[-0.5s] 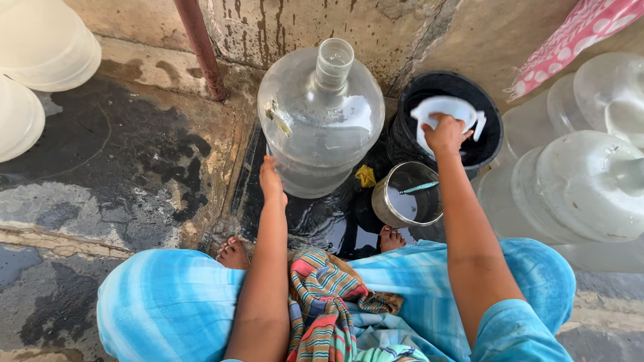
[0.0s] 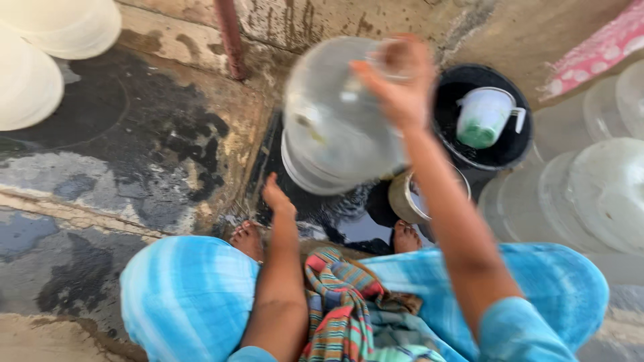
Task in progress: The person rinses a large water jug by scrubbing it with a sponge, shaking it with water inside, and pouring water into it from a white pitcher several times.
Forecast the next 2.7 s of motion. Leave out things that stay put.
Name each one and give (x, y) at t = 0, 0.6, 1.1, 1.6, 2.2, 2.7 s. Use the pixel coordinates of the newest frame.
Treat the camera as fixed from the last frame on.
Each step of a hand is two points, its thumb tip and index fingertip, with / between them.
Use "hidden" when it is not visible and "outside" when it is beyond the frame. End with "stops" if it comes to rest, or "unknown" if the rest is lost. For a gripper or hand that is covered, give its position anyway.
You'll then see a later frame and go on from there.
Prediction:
large clear plastic water jug: (342, 116) (381, 73) (404, 50) (307, 135) (334, 92) (339, 28)
left hand: (276, 173)/(280, 177) (234, 157)/(245, 129) (256, 75)/(218, 46) (230, 81)/(188, 89) (217, 31)/(206, 59) (116, 16)/outside
right hand: (371, 48)/(388, 26) outside outside/(634, 68) (464, 138)/(448, 155) (495, 123)/(468, 132) (588, 83)/(562, 78)

